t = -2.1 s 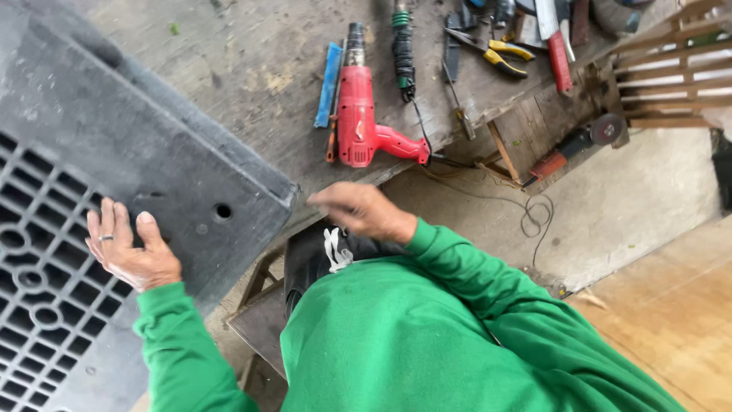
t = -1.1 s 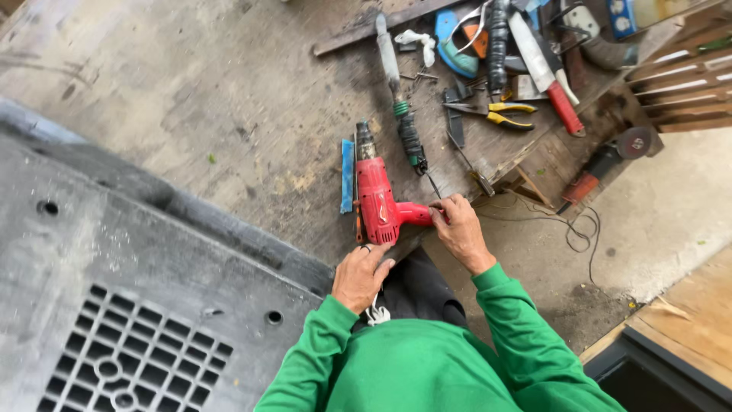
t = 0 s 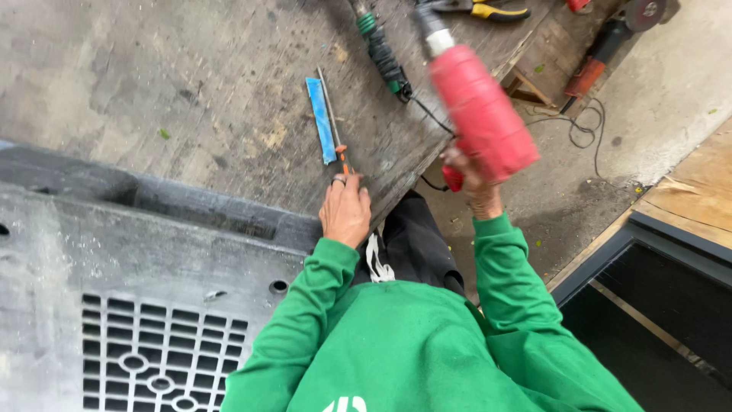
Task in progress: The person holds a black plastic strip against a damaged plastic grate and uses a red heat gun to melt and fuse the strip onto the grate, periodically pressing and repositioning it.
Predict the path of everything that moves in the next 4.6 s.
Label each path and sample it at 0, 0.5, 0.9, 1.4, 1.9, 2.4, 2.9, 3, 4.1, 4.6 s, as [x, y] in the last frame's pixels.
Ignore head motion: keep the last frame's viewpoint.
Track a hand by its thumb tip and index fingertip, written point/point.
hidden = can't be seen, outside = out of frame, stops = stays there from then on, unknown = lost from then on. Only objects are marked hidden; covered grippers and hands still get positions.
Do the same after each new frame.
red heat gun: [478, 112] [560, 202] [719, 219] [502, 93] outside outside outside outside [484, 89] [370, 188]
black plastic strip: hidden hidden hidden hidden hidden hidden hidden hidden [315, 152] [274, 241]
orange-handled screwdriver: [334, 128] [326, 120] [261, 99] [374, 19] stops
blue plastic strip: [321, 120] [317, 123] [260, 107] [343, 41] stops
left hand: [366, 188]/[361, 173] [354, 179]/[347, 150] [307, 141]/[284, 114] [428, 172]/[433, 161] outside outside outside outside [317, 158]/[296, 125] [282, 237]/[277, 231]
right hand: [452, 150]/[457, 133] [527, 224]/[524, 219] [637, 245]/[640, 232] [471, 158]/[461, 157] [563, 62]/[542, 46] [635, 50]/[615, 41] [642, 63]/[623, 48] [645, 67]/[602, 81] [509, 151]/[467, 128] [416, 212]/[400, 188]

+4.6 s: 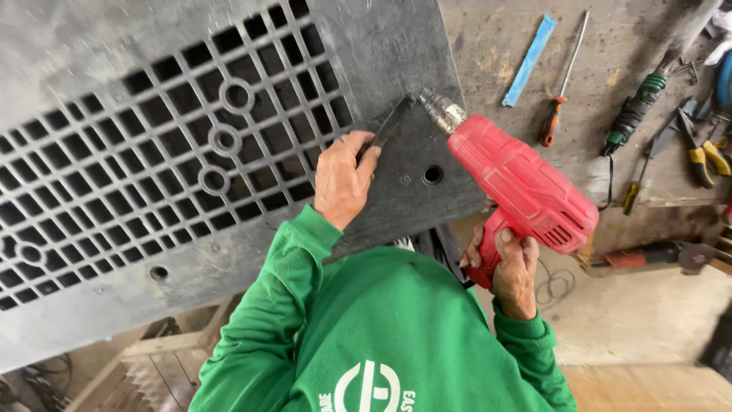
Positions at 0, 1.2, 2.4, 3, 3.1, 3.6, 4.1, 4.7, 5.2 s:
red heat gun: [517, 183] [417, 165] [428, 143] [463, 146] [467, 146] [482, 141] [510, 112] [493, 110] [489, 113]
black plastic strip: [366, 149] [312, 165] [320, 157] [338, 148] [339, 148] [331, 151] stops
left hand: [377, 152]/[375, 143] [333, 158]/[309, 129] [343, 151]/[329, 127] [360, 147]/[353, 118] [361, 147]/[354, 118] [361, 151]/[352, 120] [368, 148]/[359, 120] [370, 144]/[361, 116] [367, 142]/[355, 115]
right hand: [505, 231]/[494, 201] [415, 213]/[414, 220] [423, 198]/[430, 200] [449, 198]/[454, 210] [453, 199]/[457, 213] [484, 200]/[485, 193] [520, 174]/[524, 176] [505, 170]/[507, 166] [499, 173]/[499, 151]

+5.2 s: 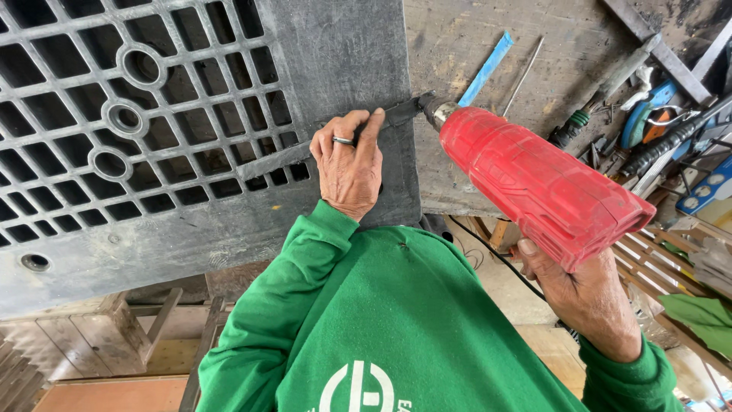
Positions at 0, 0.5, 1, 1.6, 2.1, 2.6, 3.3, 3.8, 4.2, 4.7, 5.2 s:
right hand: [526, 244]/[525, 220] [532, 245]/[527, 221] [536, 241]/[528, 224] [514, 251]/[511, 226] [515, 250]/[512, 230] [516, 247]/[518, 228] [521, 242]/[521, 227] [521, 240]/[521, 218] stops

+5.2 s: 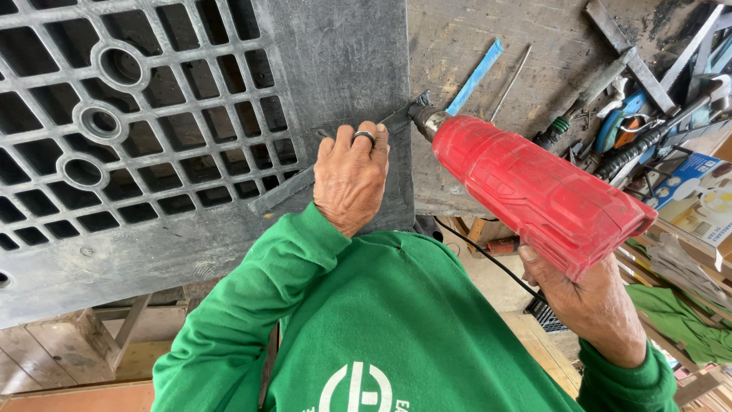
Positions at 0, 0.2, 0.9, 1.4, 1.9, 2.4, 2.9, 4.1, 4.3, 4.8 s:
red heat gun: [532, 192] [533, 194] [564, 185] [562, 175] [557, 195] [550, 199] [545, 199] [558, 196] [558, 196] [530, 212]
left hand: [383, 150]/[380, 122] [380, 152]/[381, 125] [381, 150]/[383, 131] [378, 159]/[382, 133] [378, 159]/[386, 134] [380, 163]/[385, 137] [377, 163]/[382, 141] [354, 204]/[345, 200] [342, 206]/[338, 194] [344, 203]/[351, 180]
right hand: [523, 247]/[520, 231] [525, 247]/[523, 235] [562, 245]/[548, 220] [551, 250]/[539, 235] [552, 272]/[537, 258] [549, 276]/[533, 247] [543, 275]/[530, 248] [555, 274]/[539, 246] [551, 273]/[539, 255] [519, 284]/[518, 278]

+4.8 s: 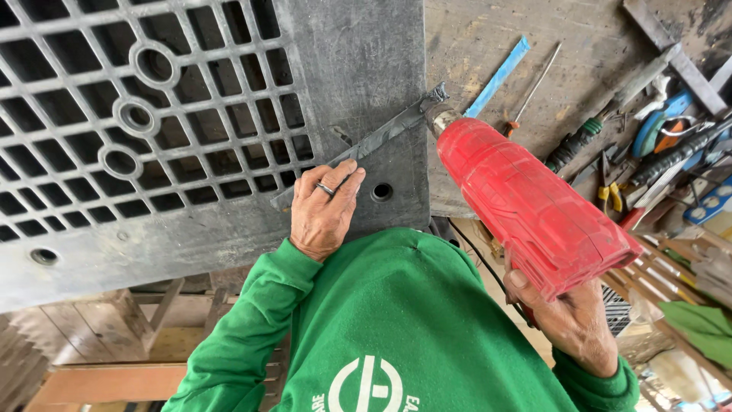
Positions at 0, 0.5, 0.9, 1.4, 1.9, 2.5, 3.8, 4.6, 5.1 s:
red heat gun: [526, 203] [512, 215] [508, 218] [503, 226] [508, 225] [508, 228] [512, 219] [513, 212] [513, 211]
left hand: [354, 190]/[361, 169] [364, 176]/[366, 153] stops
right hand: [511, 271]/[512, 266] [496, 280]/[497, 276] [491, 284]/[492, 271] [486, 289]/[491, 270] [492, 286]/[491, 277] [488, 291]/[493, 282] [492, 280]/[494, 272] [496, 273]/[495, 271] [495, 272]/[494, 263]

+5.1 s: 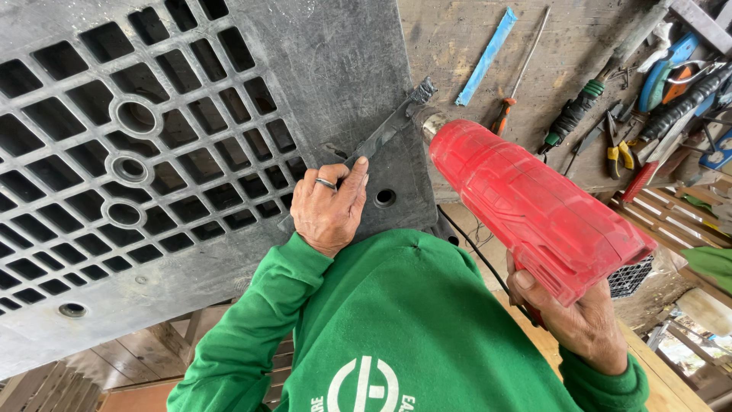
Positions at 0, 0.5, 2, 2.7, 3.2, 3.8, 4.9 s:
red heat gun: [531, 206] [531, 206] [573, 171] [559, 181] [580, 180] [585, 181] [571, 190]
black plastic strip: [358, 157] hidden [346, 163] [340, 164] [347, 165] [349, 166] [371, 164]
right hand: [519, 273]/[515, 260] [517, 272]/[514, 255] [574, 254]/[547, 229] [559, 266]/[533, 238] [574, 267]/[546, 238] [579, 266]/[550, 239] [572, 272]/[548, 248]

